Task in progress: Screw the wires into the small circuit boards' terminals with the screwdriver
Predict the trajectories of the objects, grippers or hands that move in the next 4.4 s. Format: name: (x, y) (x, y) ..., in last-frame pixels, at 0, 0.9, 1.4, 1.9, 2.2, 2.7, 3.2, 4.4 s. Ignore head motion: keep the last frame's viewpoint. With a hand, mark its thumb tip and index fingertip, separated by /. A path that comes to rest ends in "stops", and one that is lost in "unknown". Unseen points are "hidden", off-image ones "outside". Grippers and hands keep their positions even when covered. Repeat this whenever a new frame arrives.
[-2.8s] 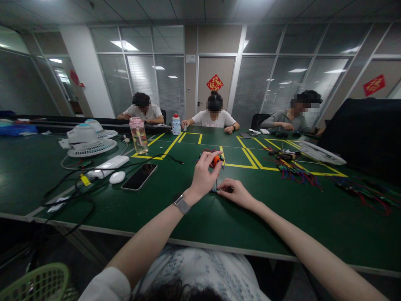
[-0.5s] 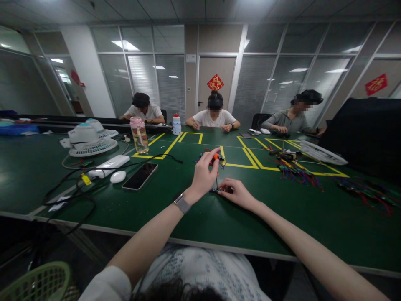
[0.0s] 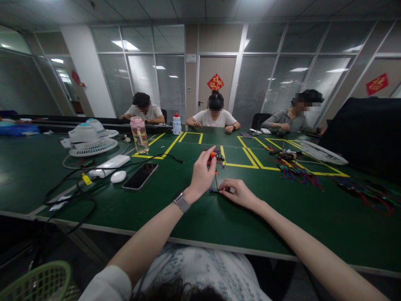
orange-handled screwdriver: (215, 168) (204, 163) (208, 165) (212, 182) (212, 182) (214, 184) (213, 182) (221, 183)
small circuit board with red, black and blue wires: (216, 191) (215, 190) (215, 191) (216, 189) (216, 188) (217, 188) (219, 188) (231, 190)
left hand: (215, 158)/(217, 148) (206, 152)/(207, 145) (217, 166)/(217, 158) (213, 192)/(219, 184) (212, 192)/(220, 183) (213, 194)/(221, 184) (212, 192)/(222, 179) (225, 188)/(224, 187)
right hand: (221, 191)/(219, 193) (221, 191)/(219, 193) (221, 192)/(216, 193) (220, 191)/(218, 194) (220, 191)/(218, 194) (221, 191)/(219, 194) (225, 185)/(222, 188) (246, 177)/(245, 179)

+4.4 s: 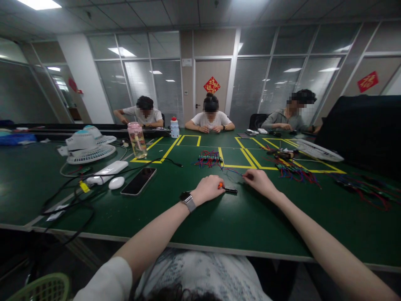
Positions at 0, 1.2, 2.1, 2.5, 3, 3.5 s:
small circuit board with red, black and blue wires: (231, 191) (247, 181) (247, 182) (247, 181) (248, 181) (255, 178)
left hand: (224, 190)/(223, 189) (221, 182)/(220, 180) (220, 183)/(219, 181) stops
right hand: (244, 178)/(243, 180) (251, 182)/(250, 184) (252, 183)/(250, 186) (252, 183)/(250, 185) (252, 183)/(249, 185) (259, 179)/(256, 183)

